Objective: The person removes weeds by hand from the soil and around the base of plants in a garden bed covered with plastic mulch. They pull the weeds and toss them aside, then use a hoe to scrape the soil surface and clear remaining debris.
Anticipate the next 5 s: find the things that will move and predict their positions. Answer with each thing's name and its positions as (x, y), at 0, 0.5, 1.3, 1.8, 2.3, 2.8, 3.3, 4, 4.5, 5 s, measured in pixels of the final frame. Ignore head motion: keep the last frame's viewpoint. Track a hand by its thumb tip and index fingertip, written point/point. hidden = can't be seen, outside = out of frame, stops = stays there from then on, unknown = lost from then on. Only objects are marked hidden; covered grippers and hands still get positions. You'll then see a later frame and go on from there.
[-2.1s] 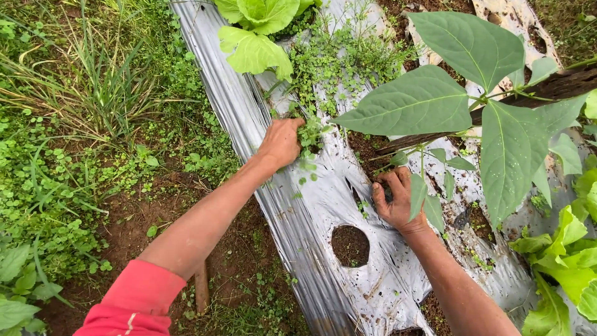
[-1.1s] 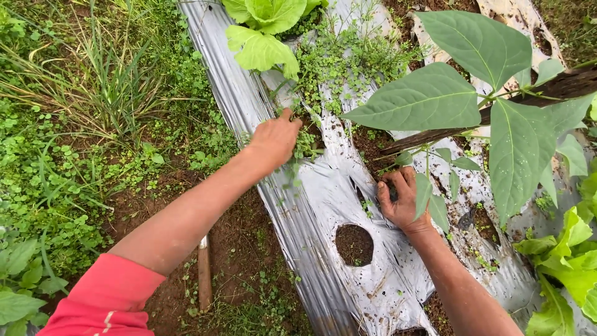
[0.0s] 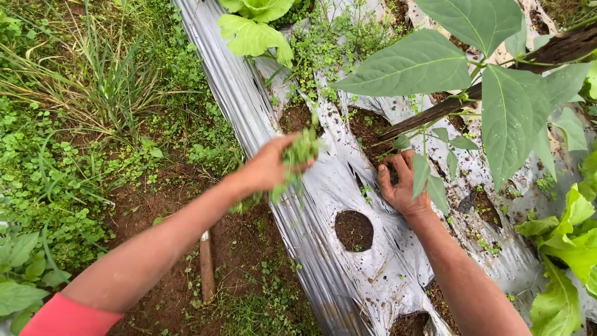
curved hand hoe with wooden handle: (204, 238) (204, 238) (204, 238) (204, 238) (185, 268) outside outside outside outside outside
left hand: (299, 175)/(308, 135) outside outside/(229, 315) (215, 278)/(199, 276) (188, 335)/(176, 317) outside outside outside outside outside
right hand: (383, 167)/(385, 163) (383, 164)/(381, 162) (374, 126)/(362, 126) outside outside outside outside outside outside outside

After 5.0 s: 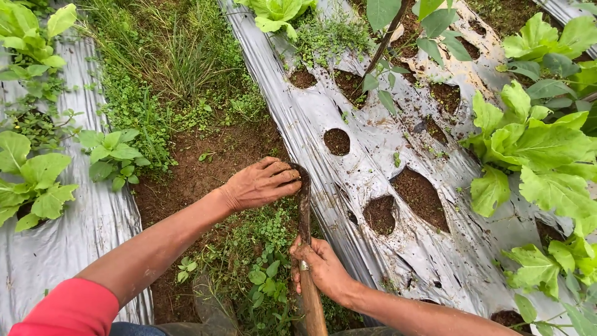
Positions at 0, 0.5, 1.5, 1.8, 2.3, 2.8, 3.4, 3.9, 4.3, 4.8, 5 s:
curved hand hoe with wooden handle: (304, 250) (307, 245) (320, 235) (314, 241) (318, 235) (320, 234) (332, 216) (306, 190) (306, 216) (319, 229) (319, 232)
left hand: (276, 187)/(298, 184) (265, 182)/(288, 178) (285, 179)/(290, 160) (291, 162)/(291, 159) (283, 158)/(278, 156) (276, 161)/(273, 157) (261, 224)/(263, 206) (311, 232)/(305, 229) (295, 250)/(294, 222) (305, 261)/(306, 235) (303, 264)/(305, 238)
right hand: (297, 249)/(294, 255) (309, 244)/(303, 240) (316, 233)/(309, 235) (314, 245)/(305, 248) (317, 236)/(311, 236) (319, 233)/(319, 231) (324, 220)/(316, 222) (338, 196)/(321, 201) (409, 273)/(401, 271) outside (494, 334)/(497, 325)

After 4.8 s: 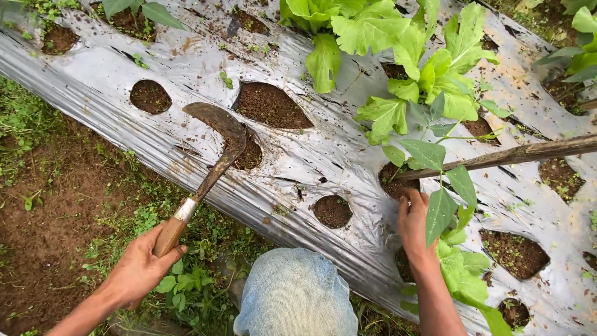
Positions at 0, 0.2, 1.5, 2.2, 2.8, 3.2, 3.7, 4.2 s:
curved hand hoe with wooden handle: (189, 205) (193, 208) (172, 207) (164, 205) (199, 157) (231, 94) (229, 105) (229, 105)
left hand: (181, 251)/(175, 222) (183, 254)/(177, 225) (166, 256)/(160, 224) (160, 261)/(160, 251) (137, 246)/(133, 234) (111, 231)/(109, 213) (111, 139)/(93, 110) (122, 138)/(107, 102)
right hand: (402, 200)/(401, 191) (389, 190)/(389, 180) (286, 235)/(284, 214) (165, 224)/(161, 206) (183, 147)/(182, 156) (221, 85)/(220, 93) (197, 68)/(200, 62) (156, 28)/(158, 27)

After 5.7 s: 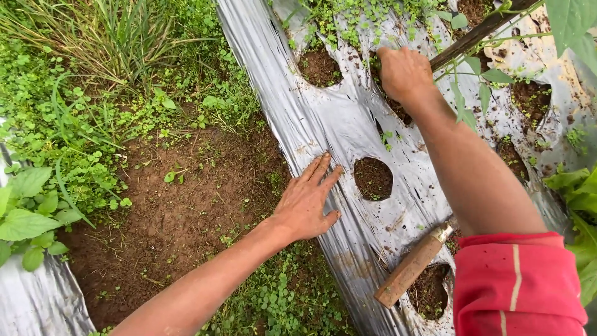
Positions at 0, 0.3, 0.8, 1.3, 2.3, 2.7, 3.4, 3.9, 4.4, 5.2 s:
small tuft of weed sprouts: hidden (376, 81) (371, 56) (388, 55) (377, 88) (391, 86) (413, 163) hidden hidden hidden
left hand: (339, 217)/(340, 165) (340, 218)/(341, 165) (339, 218)/(340, 165) (338, 218)/(340, 167) (336, 216)/(342, 169) (337, 217)/(341, 170) (270, 311)/(275, 250) (220, 285)/(215, 248) (161, 277)/(152, 249) (157, 281)/(153, 257)
right hand: (393, 57)/(384, 65) (401, 85)/(374, 73) (372, 64)/(374, 52) (385, 63)/(391, 50) (399, 95)/(379, 83) (397, 91)/(392, 79) (400, 167)/(396, 161) outside (347, 320)/(335, 285) (428, 236)/(458, 234)

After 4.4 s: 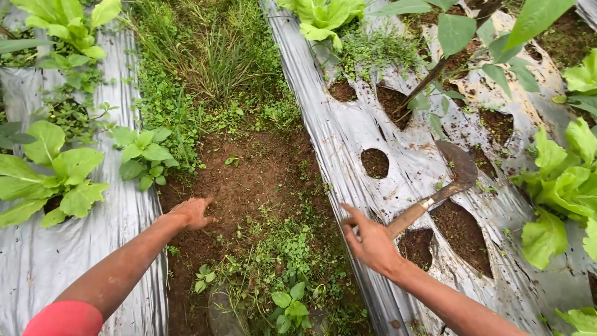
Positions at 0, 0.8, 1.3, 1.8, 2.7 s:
curved hand hoe with wooden handle: (428, 203) (429, 202) (449, 202) (443, 199) (415, 197)
left hand: (213, 219)/(210, 202) (208, 226)/(207, 212) (209, 231)/(209, 217) stops
right hand: (345, 230)/(339, 208) (413, 206)/(438, 209) (440, 202)/(452, 205) (443, 199)/(450, 203) (412, 193)/(416, 189)

